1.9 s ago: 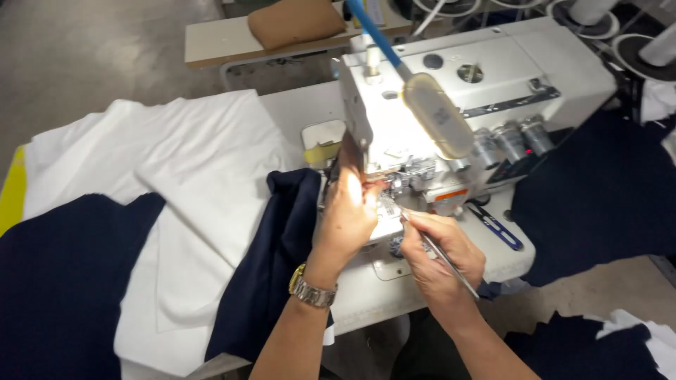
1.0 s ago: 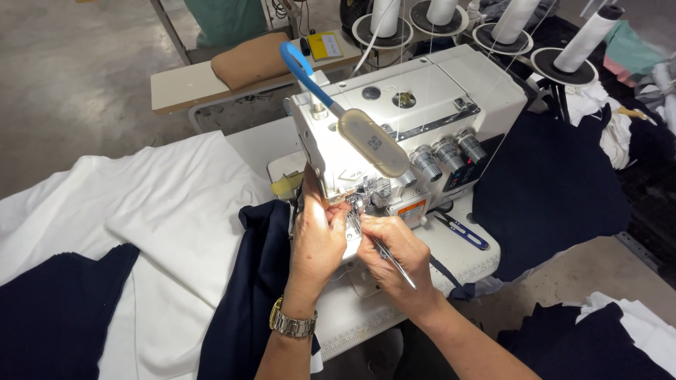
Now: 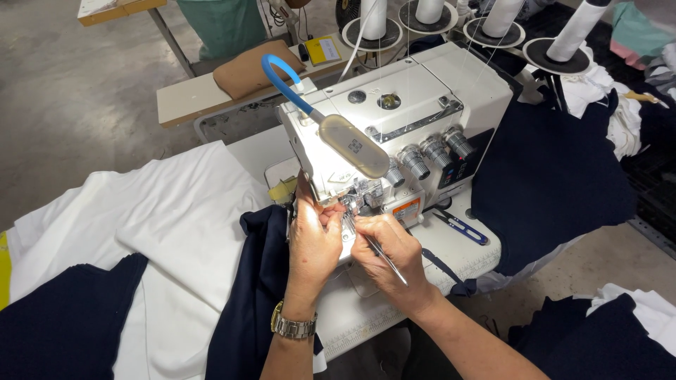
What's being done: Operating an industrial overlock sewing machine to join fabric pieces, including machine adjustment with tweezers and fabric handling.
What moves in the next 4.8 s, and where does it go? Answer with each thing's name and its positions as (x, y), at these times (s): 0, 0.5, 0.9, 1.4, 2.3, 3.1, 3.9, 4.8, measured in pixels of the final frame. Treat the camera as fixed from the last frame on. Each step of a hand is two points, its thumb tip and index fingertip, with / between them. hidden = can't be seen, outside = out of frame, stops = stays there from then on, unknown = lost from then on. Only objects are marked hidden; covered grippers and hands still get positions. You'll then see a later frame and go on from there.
metal tweezers: (379, 252) (377, 250) (374, 250) (374, 249) (374, 248) (373, 248) (382, 250) (573, 202)
white sewing thread: hidden hidden hidden hidden hidden hidden (332, 210) (288, 251)
left hand: (334, 214)/(303, 169) (339, 212)/(309, 173) (337, 215)/(316, 179) (335, 215)/(307, 171) (338, 215)/(317, 182) (340, 212)/(306, 170) (285, 216)/(241, 197) (210, 304)/(186, 262)
right hand: (362, 229)/(355, 228) (361, 228)/(355, 227) (359, 228)/(353, 229) (360, 229)/(354, 229) (355, 226)/(353, 226) (354, 224)/(351, 223) (355, 233)/(350, 226) (540, 169)/(528, 171)

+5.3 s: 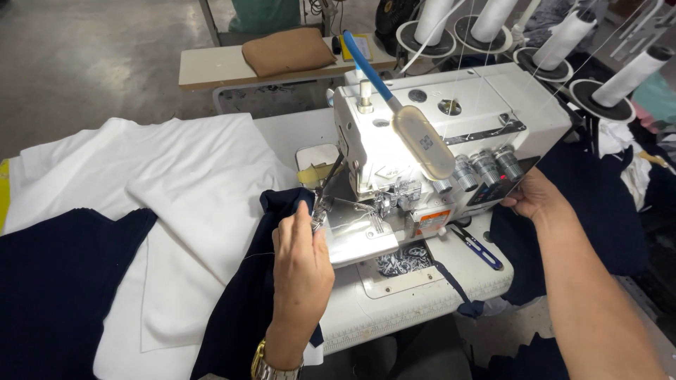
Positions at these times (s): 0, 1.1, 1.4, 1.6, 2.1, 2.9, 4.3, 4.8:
metal tweezers: hidden hidden (235, 227) (247, 203) (270, 160) (292, 117) outside outside
navy and white fabric piece: (251, 285) (251, 285) (251, 285) (251, 285) (251, 285) (251, 285) (270, 282) (280, 278)
left hand: (320, 232)/(302, 202) (371, 234)/(351, 211) (365, 239)/(362, 225) (362, 238)/(359, 229) (337, 243)/(331, 226) (369, 238)/(355, 214) (291, 214)/(296, 207) (305, 189)/(299, 198)
right hand: (500, 167)/(512, 170) (549, 220)/(516, 202) (306, 200)/(306, 231) (294, 161)/(285, 153) (311, 130)/(322, 102) (310, 114)/(309, 88) outside unknown

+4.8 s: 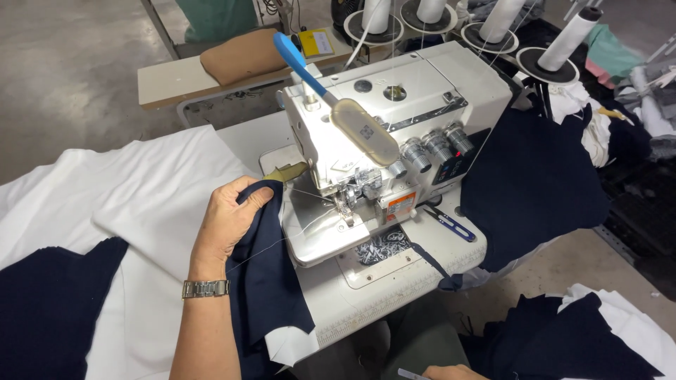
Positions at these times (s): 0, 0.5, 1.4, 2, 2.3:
metal tweezers: (417, 366) (425, 377) (473, 258) (453, 237) (360, 249)
blue thread snips: (449, 223) (449, 223) (449, 223) (449, 222) (364, 222)
navy and white fabric piece: (264, 274) (267, 273) (275, 297) (279, 309) (279, 309)
white sewing thread: (290, 236) (290, 236) (298, 222) (307, 220) (318, 210)
left hand: (276, 185)/(272, 195) (270, 187)/(273, 183) (295, 245)/(299, 241) (317, 228)/(306, 210) (307, 220)/(301, 231)

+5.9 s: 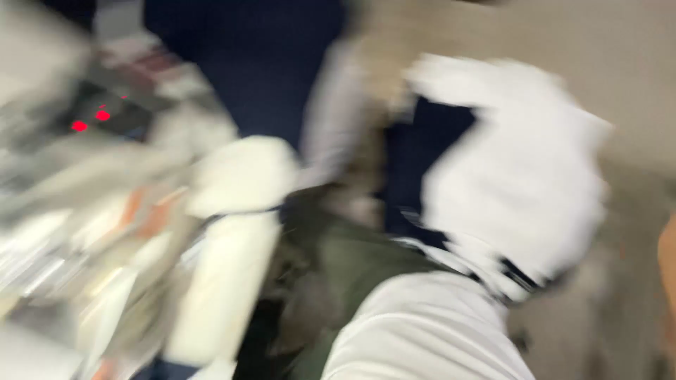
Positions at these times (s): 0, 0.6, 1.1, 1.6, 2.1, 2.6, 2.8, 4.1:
right hand: (615, 163)/(621, 140) outside outside outside outside outside outside outside

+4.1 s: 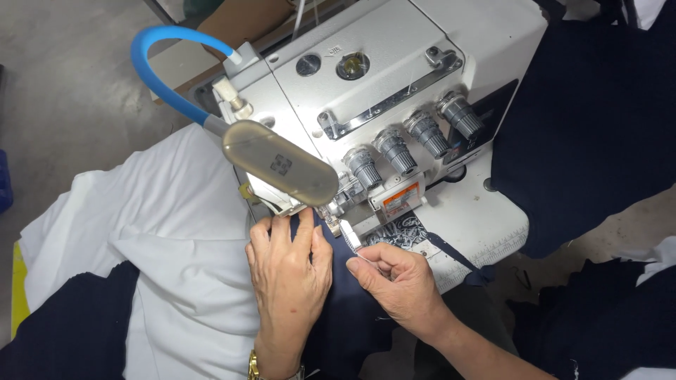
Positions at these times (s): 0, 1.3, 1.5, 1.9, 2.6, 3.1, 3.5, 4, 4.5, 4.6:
navy and white fabric piece: (338, 301) (315, 290) (279, 295) (287, 279) (295, 280) (291, 278) (290, 274) stops
left hand: (318, 235)/(309, 208) (280, 336)/(269, 317) (216, 295)/(165, 265) (353, 338)/(355, 332) (335, 337)/(344, 337) (325, 334)/(333, 334) (324, 338)/(331, 342) (291, 340)/(298, 342) (363, 337)/(365, 338) (360, 333)/(363, 333)
right hand: (352, 265)/(352, 271) (380, 304)/(393, 317) (370, 325)/(386, 343) (369, 312)/(390, 336) (363, 290)/(367, 272) (365, 284)/(356, 292) (356, 301)/(353, 308) (369, 289)/(369, 280) (346, 291)/(386, 306) (350, 287)/(384, 307)

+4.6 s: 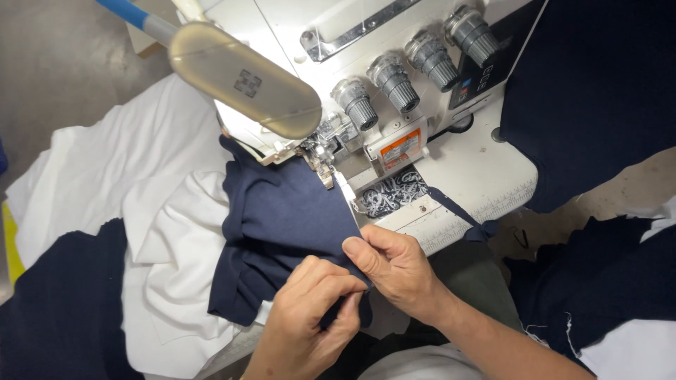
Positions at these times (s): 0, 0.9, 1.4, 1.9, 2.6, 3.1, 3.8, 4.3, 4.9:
navy and white fabric piece: (285, 227) (316, 220) (289, 222) (292, 223) (293, 222) (298, 221) (290, 229) (278, 211) (228, 182)
left hand: (358, 289)/(361, 289) (293, 182)/(258, 147) (263, 238)/(217, 202) (370, 277)/(376, 265) (384, 291)/(388, 281) (389, 294)/(395, 281) (366, 286)/(378, 263) (351, 243)/(362, 219) (277, 196)/(312, 161)
right hand: (348, 244)/(383, 264) (349, 239)/(384, 246) (358, 265)/(403, 276) (371, 280)/(373, 252) (383, 301)/(383, 301) (392, 297)/(398, 304) (384, 311)/(401, 332) (370, 249)/(384, 268) (343, 184)/(389, 210)

